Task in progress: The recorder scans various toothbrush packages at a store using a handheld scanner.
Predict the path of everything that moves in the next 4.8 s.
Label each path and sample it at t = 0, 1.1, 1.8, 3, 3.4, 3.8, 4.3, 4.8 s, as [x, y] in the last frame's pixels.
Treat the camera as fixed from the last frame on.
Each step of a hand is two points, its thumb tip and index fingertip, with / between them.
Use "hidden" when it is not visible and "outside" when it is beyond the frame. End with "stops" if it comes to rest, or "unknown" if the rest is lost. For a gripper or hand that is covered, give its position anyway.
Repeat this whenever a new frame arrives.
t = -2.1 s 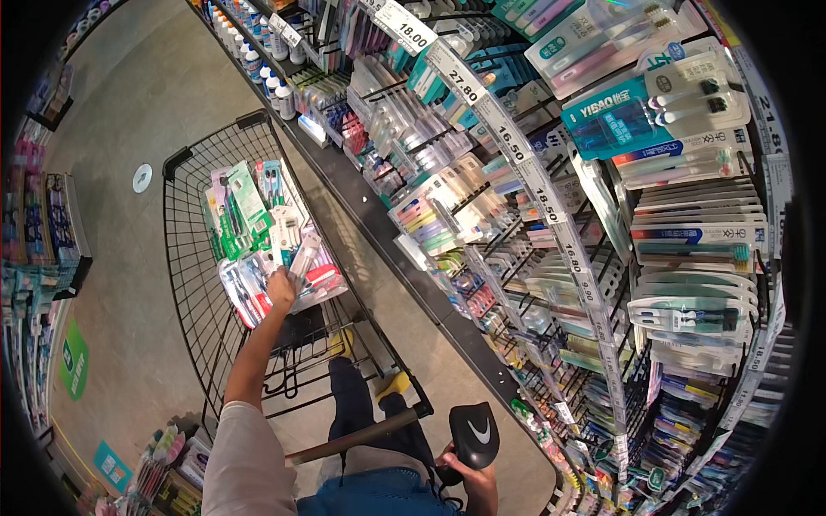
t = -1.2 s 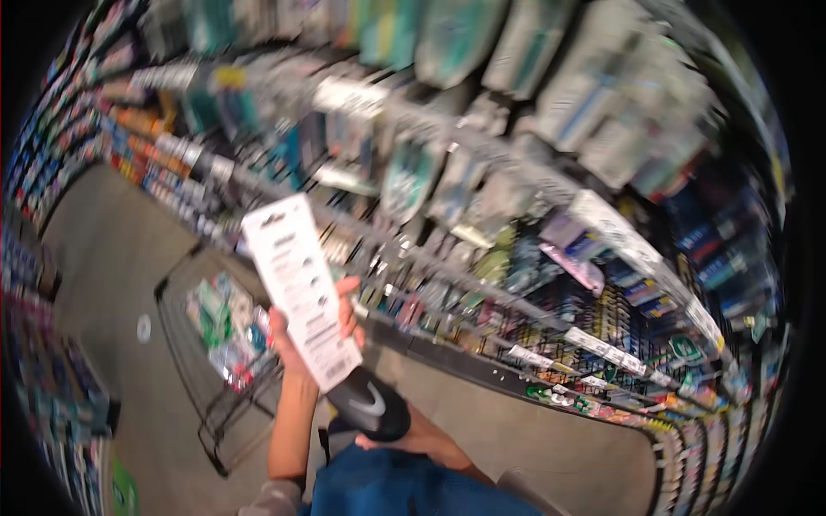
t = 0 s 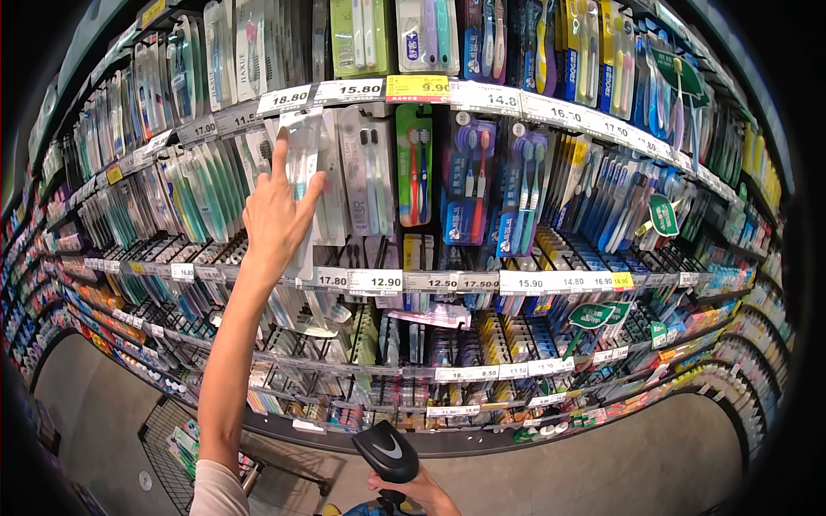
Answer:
black handheld barcode scanner: [387, 454] [353, 451] [269, 484] [342, 510] [331, 513] [325, 513] [320, 511] outside
black wire shopping cart: [200, 458] [200, 458] [204, 472] [252, 501] [240, 489] [243, 480] [243, 482] [251, 504]
white toothbrush pack with pale brushes: [301, 181] [319, 185] stops
left hand: [322, 173]/[280, 134] [250, 414]/[225, 396] [273, 511]/outside outside outside outside outside outside
right hand: [369, 481]/[373, 469] [339, 483]/[340, 468] [268, 499]/[270, 489] outside outside/[334, 515] outside/[329, 502] [343, 508]/[337, 489] outside

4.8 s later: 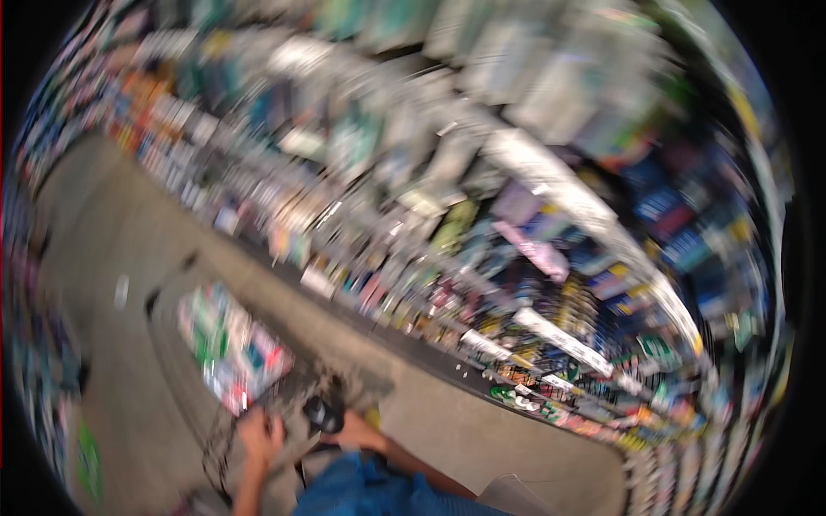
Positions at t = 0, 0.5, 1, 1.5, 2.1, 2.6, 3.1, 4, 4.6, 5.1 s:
black handheld barcode scanner: [323, 414] [349, 429] [347, 426] [356, 433] [354, 436] [351, 434] [339, 417] [355, 404] [369, 393] [377, 399]
black wire shopping cart: [232, 368] [208, 350] [206, 342] [211, 351] [214, 348] [212, 347] [214, 360] [219, 401] stops
white and teal twin toothbrush pack: [247, 347] [247, 347] [245, 345] [247, 347] [249, 347] [252, 346] [225, 343] [272, 342] [280, 338] [256, 367]
left hand: [276, 415]/[269, 416] [252, 365]/[242, 367] [252, 364]/[249, 367] [256, 367]/[252, 370] [258, 362]/[255, 366] [260, 356]/[259, 361] [227, 352]/[229, 352] [264, 331]/[286, 337] [282, 338]/[280, 337] [226, 360]/[281, 342]
right hand: [324, 437]/[323, 418] [339, 449]/[339, 434] [335, 448]/[336, 432] [344, 452]/[344, 437] [344, 454]/[344, 438] [342, 453]/[342, 437] [335, 440]/[333, 429] [341, 432]/[339, 422] [351, 418]/[350, 408] [356, 422]/[357, 409]

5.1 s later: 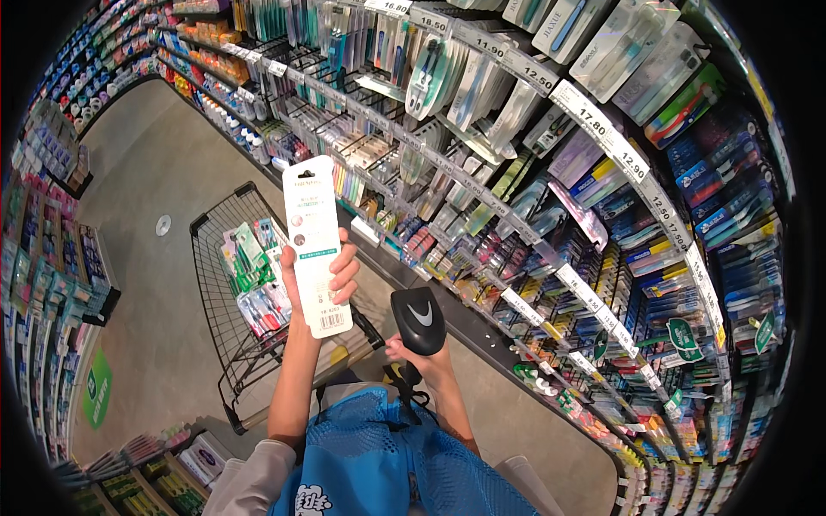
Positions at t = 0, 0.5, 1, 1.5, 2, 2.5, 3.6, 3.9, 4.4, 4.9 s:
black handheld barcode scanner: [418, 322] [417, 326] [411, 317] [398, 305] [417, 303] [429, 317] [395, 323] [365, 335] [368, 320] [352, 296]
black wire shopping cart: [261, 299] [261, 299] [261, 299] [261, 299] [261, 299] [261, 299] [261, 299] [261, 299] [261, 299] [228, 219]
white and teal twin toothbrush pack: [318, 246] [315, 251] [312, 240] [328, 241] [358, 244] [382, 257] [358, 264] [326, 284] [315, 284] [286, 285]
left hand: [284, 246]/[343, 238] [279, 247]/[341, 237] [279, 237]/[341, 226] [328, 243]/[333, 244] [365, 251]/[357, 237] [393, 269]/[375, 250] [367, 274]/[347, 265] [338, 287]/[315, 271] [324, 297]/[302, 281] [292, 307]/[279, 298]
right hand: [393, 343]/[396, 330] [390, 346]/[394, 336] [386, 337]/[391, 328] [377, 325]/[379, 320] [393, 322]/[395, 313] [404, 337]/[406, 331] [380, 344]/[386, 334] [366, 348]/[375, 327] [360, 331]/[371, 305] [346, 310]/[358, 289]

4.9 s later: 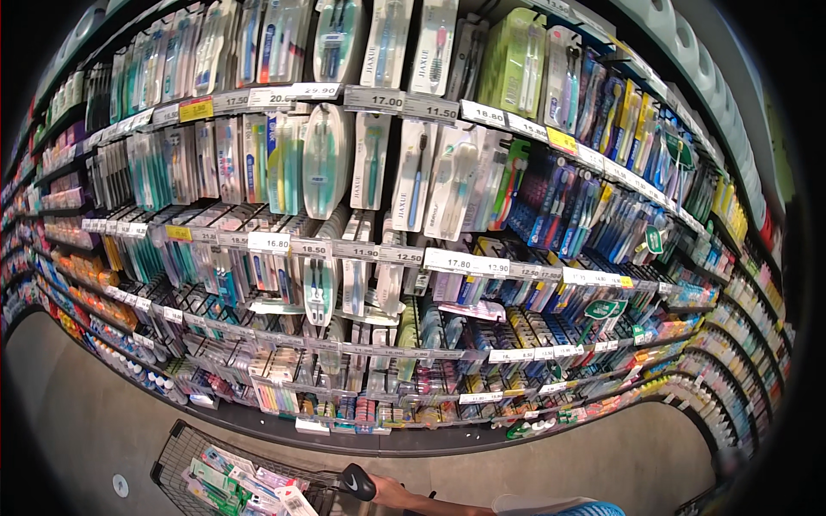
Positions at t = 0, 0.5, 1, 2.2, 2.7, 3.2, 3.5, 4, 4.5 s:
black handheld barcode scanner: [357, 482] [332, 478] [316, 482] [266, 479] [260, 478] [260, 480] [257, 477] [235, 461] [276, 451]
black wire shopping cart: [235, 480] [224, 469] [216, 484] [176, 476] stops
white and teal twin toothbrush pack: [298, 506] [288, 509] [277, 512] [248, 513] outside outside [184, 448] [177, 387] [206, 365]
left hand: outside outside outside outside outside outside [188, 455]/[185, 444] [161, 390]/[199, 365] [213, 369]/[194, 341]
right hand: [362, 495]/[357, 475] [336, 472]/[335, 451] [318, 492]/[313, 468] [273, 492]/[268, 474] [269, 492]/[263, 472] [270, 494]/[264, 476] [259, 493]/[258, 480] [232, 485]/[231, 475] [264, 474]/[264, 465]

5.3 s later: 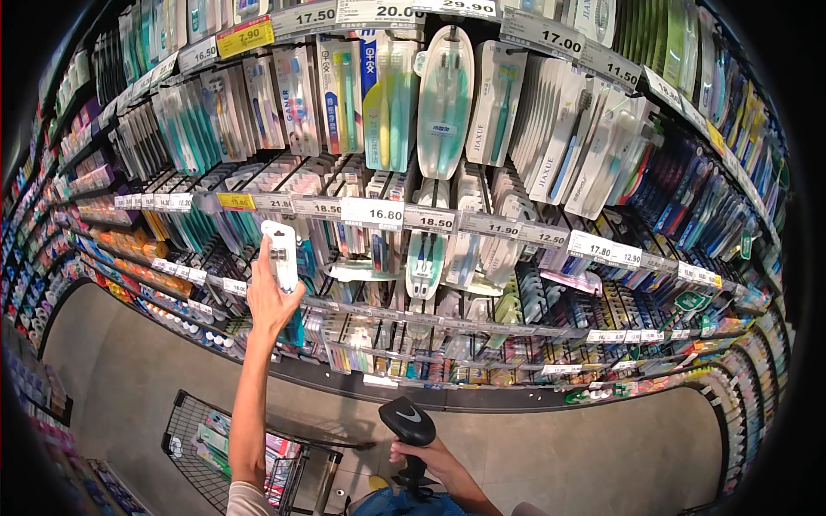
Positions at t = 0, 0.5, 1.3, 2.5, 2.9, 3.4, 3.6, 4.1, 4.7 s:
black handheld barcode scanner: [408, 424] [421, 406] [389, 409] [408, 388] [408, 381] [408, 382] [404, 383] [387, 401] [375, 409]
white and teal twin toothbrush pack: [285, 280] [286, 265] [296, 260] [287, 253] [285, 251] [280, 259] [267, 267] [257, 258] [251, 262]
left hand: [296, 284]/[266, 236] [296, 266]/[265, 223] [308, 248]/[280, 213] [297, 240]/[278, 221] [300, 238]/[276, 220] [292, 258]/[261, 232] [282, 265]/[249, 242] [269, 255]/[243, 228] [264, 263]/[239, 237]
right hand: [396, 445]/[395, 440] [410, 428]/[408, 420] [375, 432]/[379, 423] [396, 406]/[397, 397] [399, 401]/[399, 392] [398, 401]/[398, 392] [393, 405]/[394, 396] [377, 423]/[381, 413] [367, 435]/[368, 422]

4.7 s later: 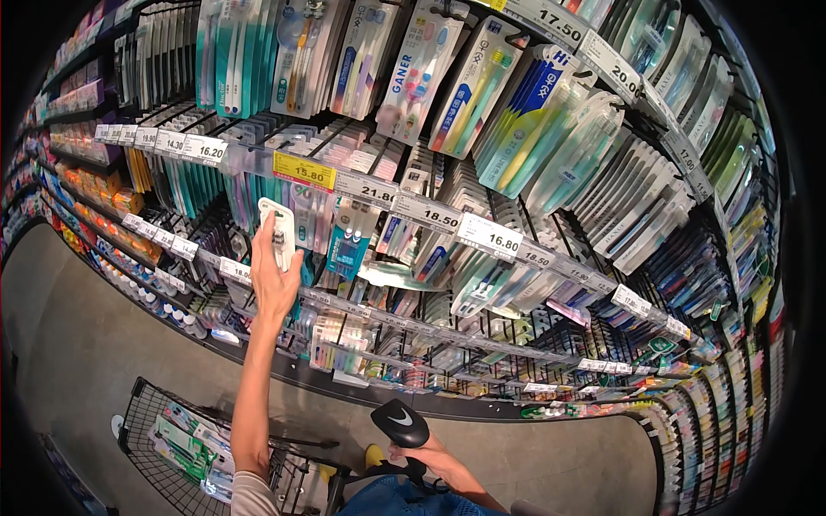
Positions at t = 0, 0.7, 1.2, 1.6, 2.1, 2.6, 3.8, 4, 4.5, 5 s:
black handheld barcode scanner: [400, 424] [409, 430] [395, 432] [400, 433] [403, 432] [403, 425] [379, 461] [387, 456] [387, 444] [393, 432]
white and teal twin toothbrush pack: [281, 249] [268, 245] [268, 260] [304, 248] [304, 235] [307, 234] [298, 246] [309, 226] [310, 221] [319, 227]
left hand: [295, 252]/[272, 214] [279, 233]/[244, 200] [279, 250]/[250, 209] [314, 235]/[292, 194] [320, 215]/[301, 184] [319, 223]/[300, 193] [313, 242]/[300, 204] [326, 218]/[307, 183] [325, 209]/[309, 181] [327, 225]/[302, 197]
right hand: [395, 452]/[391, 438] [398, 452]/[398, 438] [385, 457]/[386, 442] [390, 458]/[391, 443] [395, 455]/[394, 443] [394, 449]/[395, 437] [375, 481]/[377, 470] [378, 477]/[381, 468] [379, 465]/[381, 455] [382, 456]/[383, 442]

